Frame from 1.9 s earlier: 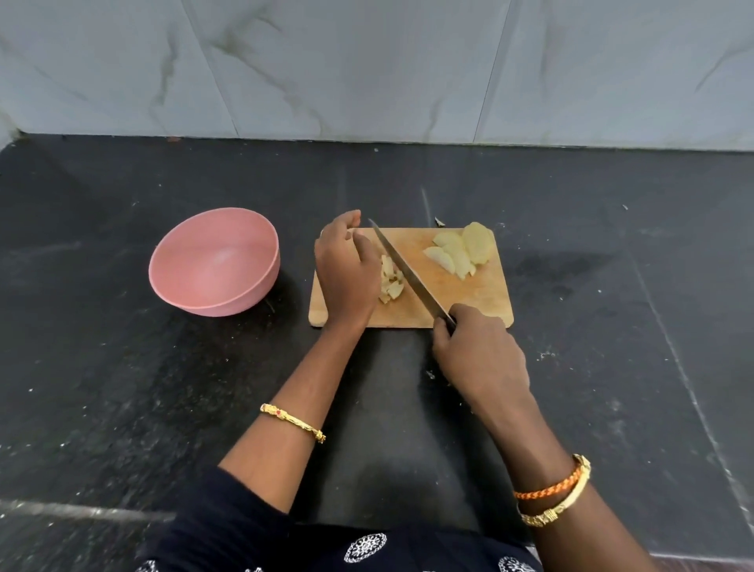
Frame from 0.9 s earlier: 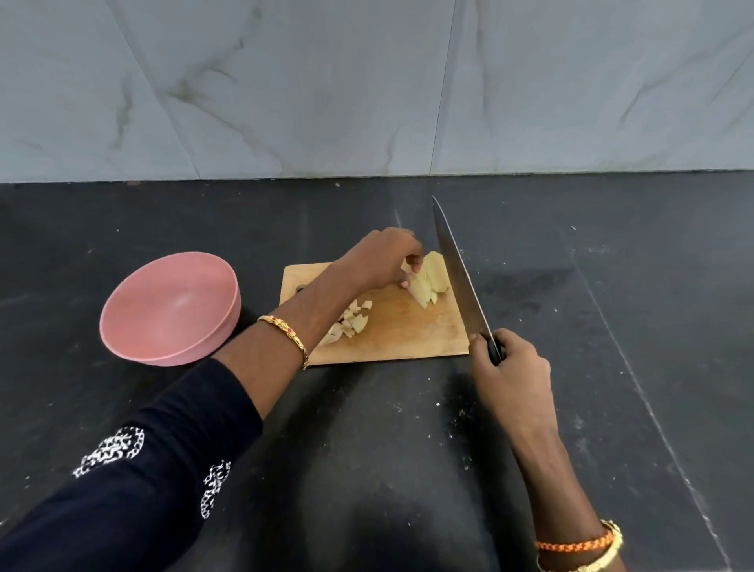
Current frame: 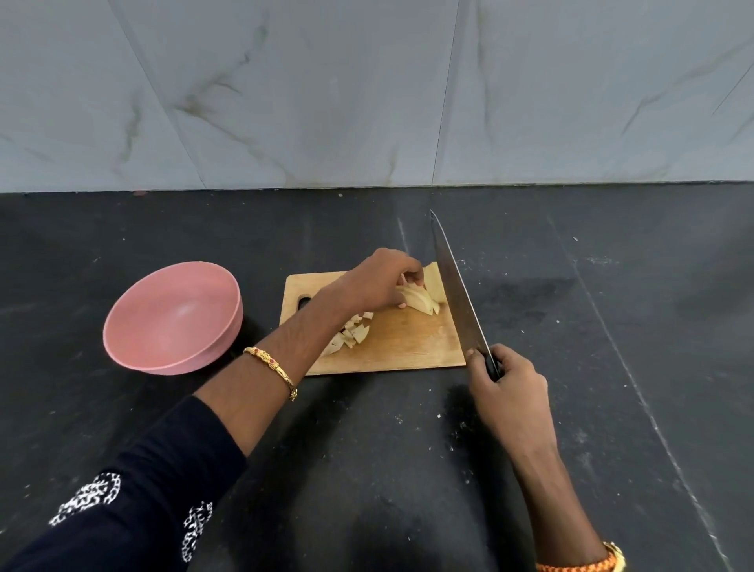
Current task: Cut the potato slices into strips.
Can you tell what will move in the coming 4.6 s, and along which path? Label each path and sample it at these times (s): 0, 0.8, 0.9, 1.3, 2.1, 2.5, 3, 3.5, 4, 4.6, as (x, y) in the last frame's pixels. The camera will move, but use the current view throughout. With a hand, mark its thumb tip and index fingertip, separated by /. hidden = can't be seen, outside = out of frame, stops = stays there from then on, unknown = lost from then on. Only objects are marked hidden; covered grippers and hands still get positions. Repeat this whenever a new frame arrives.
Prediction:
black-handled kitchen knife: (462, 307) (458, 318) (453, 324) (439, 326) (451, 328) (452, 326) (450, 328) (444, 330) (453, 327) (446, 327)
bunch of thin potato slices: (417, 298) (423, 307) (422, 311) (419, 318) (420, 324) (422, 325) (421, 318) (425, 332) (418, 323) (412, 326)
left hand: (407, 302)/(420, 284) (415, 315)/(416, 292) (415, 324)/(414, 300) (417, 324)/(416, 299) (415, 329)/(426, 299) (418, 330)/(428, 316) (418, 322)/(423, 307) (424, 334)/(433, 315) (427, 328)/(424, 291) (393, 333)/(412, 301)
right hand: (474, 349)/(481, 381) (476, 364)/(481, 395) (473, 370)/(477, 397) (462, 368)/(462, 386) (470, 371)/(472, 396) (472, 371)/(470, 391) (474, 375)/(474, 395) (469, 371)/(468, 383) (472, 373)/(477, 399) (473, 367)/(472, 385)

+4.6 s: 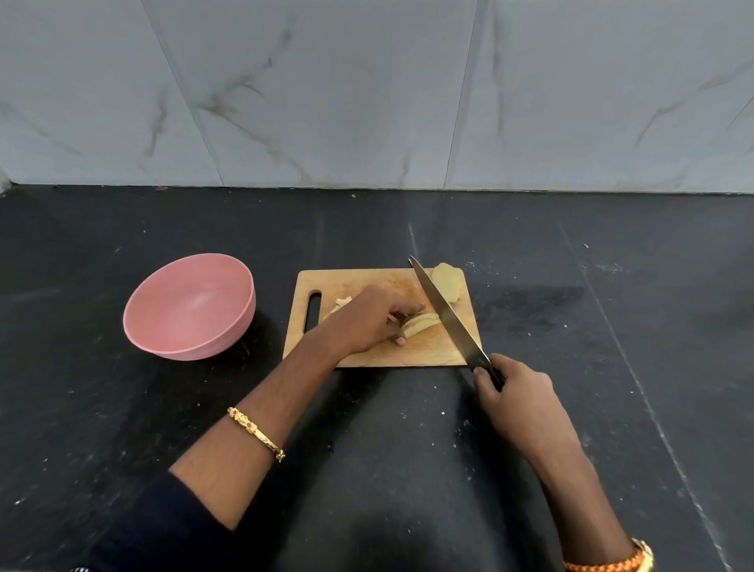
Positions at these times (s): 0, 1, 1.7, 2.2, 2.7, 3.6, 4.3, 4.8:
black-handled kitchen knife: (454, 326) (449, 318) (440, 305) (447, 343) (441, 312) (433, 316) (432, 312) (422, 309)
left hand: (401, 330)/(421, 300) (418, 313)/(423, 306) (417, 312)/(424, 302) (412, 306)/(413, 314) (417, 308)/(418, 302) (416, 308)/(415, 313) (414, 305)/(414, 311) (416, 310)/(410, 307)
right hand: (479, 366)/(478, 383) (459, 362)/(462, 390) (448, 341)/(451, 363) (465, 378)/(466, 400) (455, 353)/(456, 381) (447, 347)/(450, 366) (449, 351)/(448, 377) (437, 352)/(441, 370)

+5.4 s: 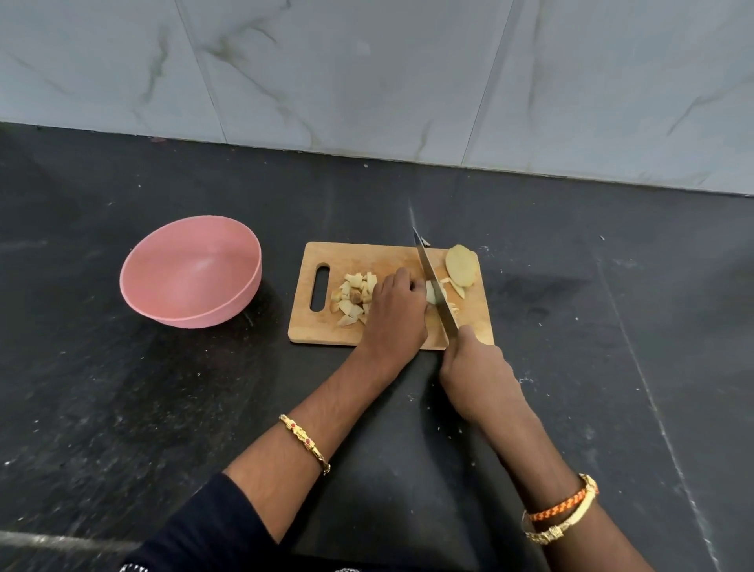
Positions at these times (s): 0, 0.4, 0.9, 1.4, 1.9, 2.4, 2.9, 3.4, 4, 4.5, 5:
black-handled kitchen knife: (439, 296) (458, 289) (435, 285) (428, 290) (438, 288) (433, 287) (430, 300) (434, 297) (425, 292) (434, 287) (421, 285)
bunch of thin potato slices: (431, 292) (430, 296) (423, 291) (421, 287) (418, 296) (420, 291) (418, 293) (416, 292) (412, 290) stops
left hand: (427, 295)/(423, 282) (422, 297)/(422, 277) (422, 295)/(418, 274) (414, 294)/(417, 274) (417, 298)/(415, 274) (414, 280)/(411, 294) (411, 287)/(410, 300) (403, 286)/(407, 281) (404, 290)/(409, 273) (401, 288)/(405, 274) (402, 288)/(402, 272)
right hand: (452, 342)/(455, 352) (475, 332)/(473, 354) (450, 327)/(452, 345) (445, 342)/(447, 350) (450, 338)/(451, 363) (445, 334)/(449, 357) (445, 343)/(448, 359) (455, 339)/(457, 365) (441, 326)/(441, 337) (451, 329)/(451, 355) (440, 325)/(434, 338)

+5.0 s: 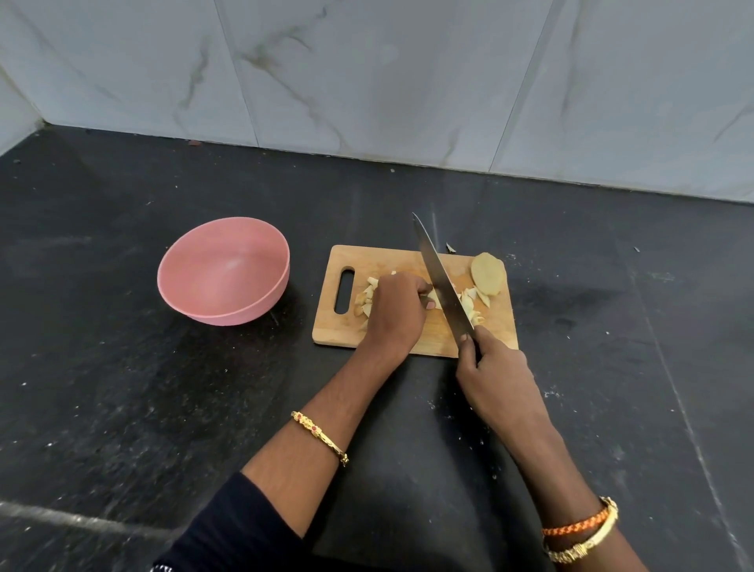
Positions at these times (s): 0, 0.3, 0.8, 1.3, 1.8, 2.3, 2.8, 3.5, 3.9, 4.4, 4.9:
black-handled kitchen knife: (447, 292) (441, 289) (447, 312) (444, 303) (436, 310) (460, 305) (460, 282) (471, 284) (458, 284) (482, 296) (469, 314)
bunch of thin potato slices: (434, 298) (434, 296) (431, 304) (425, 309) (448, 315) (460, 323) stops
pale potato slice: hidden hidden hidden hidden hidden hidden hidden hidden (427, 290) (441, 294) (441, 323)
left hand: (426, 294)/(426, 278) (425, 293)/(427, 285) (422, 290)/(428, 282) (415, 293)/(421, 287) (412, 292)/(413, 271) (406, 279)/(422, 279) (442, 261)/(446, 258) (455, 268)/(455, 266) (436, 264)/(443, 269) (438, 282)/(440, 274) (437, 320)/(435, 312)
right hand: (464, 333)/(458, 346) (455, 329)/(455, 342) (467, 350)/(468, 373) (463, 346)/(462, 365) (454, 344)/(455, 355) (481, 346)/(480, 377) (473, 320)/(473, 347) (480, 328)/(480, 353) (463, 322)/(464, 348) (487, 338)/(491, 370) (483, 367)/(474, 387)

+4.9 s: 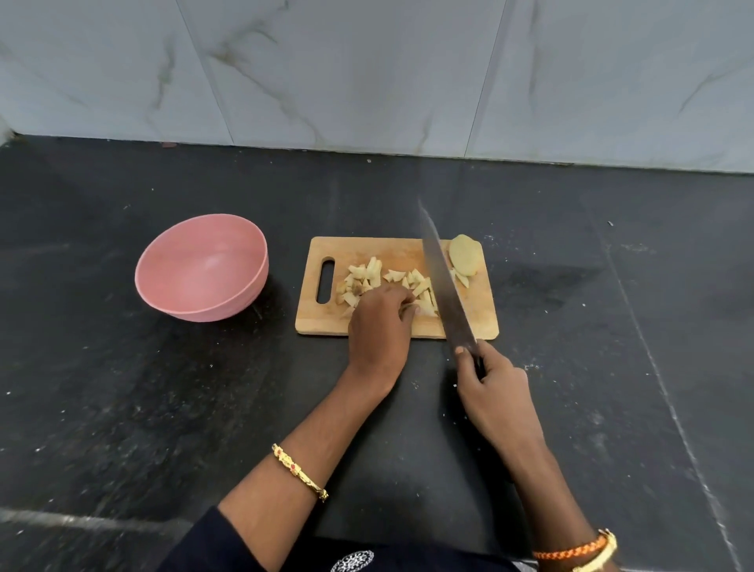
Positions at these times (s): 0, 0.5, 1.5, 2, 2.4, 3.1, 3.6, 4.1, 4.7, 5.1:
black-handled kitchen knife: (447, 294) (417, 292) (409, 301) (423, 303) (454, 289) (486, 285) (481, 283) (453, 269) (432, 263) (427, 266)
pale potato slice: (421, 305) (412, 306) stops
small potato sliver: (462, 280) (462, 280) (462, 280) (462, 280) (462, 280) (460, 273) (438, 262) (415, 252) (412, 256) (409, 255)
left hand: (417, 302)/(415, 296) (404, 304)/(410, 301) (398, 304)/(381, 289) (392, 299)/(396, 299) (392, 280)/(397, 274) (471, 277)/(448, 264) (437, 250)/(435, 255) (410, 243)/(414, 241) (408, 249)/(402, 255) (403, 252)/(400, 260)
right hand: (463, 345)/(455, 365) (437, 335)/(440, 354) (431, 340)/(432, 355) (441, 346)/(441, 364) (469, 334)/(469, 355) (513, 331)/(517, 350) (505, 331)/(513, 354) (473, 312)/(472, 332) (450, 295)/(448, 310) (446, 302)/(444, 302)

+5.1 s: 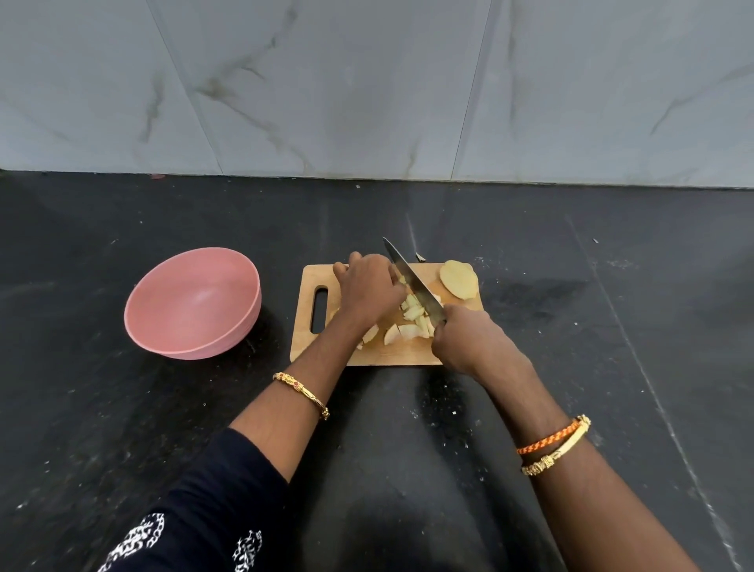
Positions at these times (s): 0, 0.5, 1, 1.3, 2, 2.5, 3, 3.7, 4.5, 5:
black-handled kitchen knife: (421, 291) (435, 303) (471, 315) (452, 320) (410, 308) (441, 313) (439, 311) (410, 313) (403, 315) (421, 301)
bunch of thin potato slices: (413, 320) (413, 320) (413, 320) (421, 325) (386, 326) hidden hidden hidden hidden hidden
pile of chopped potato pieces: (368, 335) (368, 335) (368, 335) (368, 335) (375, 321) (389, 319) (369, 321) stops
left hand: (396, 277)/(393, 285) (386, 272)/(390, 278) (363, 274)/(374, 276) (331, 282)/(347, 305) (362, 280)/(356, 268) (419, 321)/(383, 273) (383, 254)/(373, 236) (319, 256)/(330, 243) (386, 294)/(373, 275) (356, 287)/(358, 281)
right hand: (441, 327)/(439, 326) (462, 339)/(455, 341) (508, 352)/(505, 371) (485, 359)/(487, 372) (438, 346)/(439, 363) (459, 359)/(461, 380) (461, 358)/(459, 378) (439, 348)/(446, 368) (419, 357)/(423, 374) (436, 345)/(438, 362)

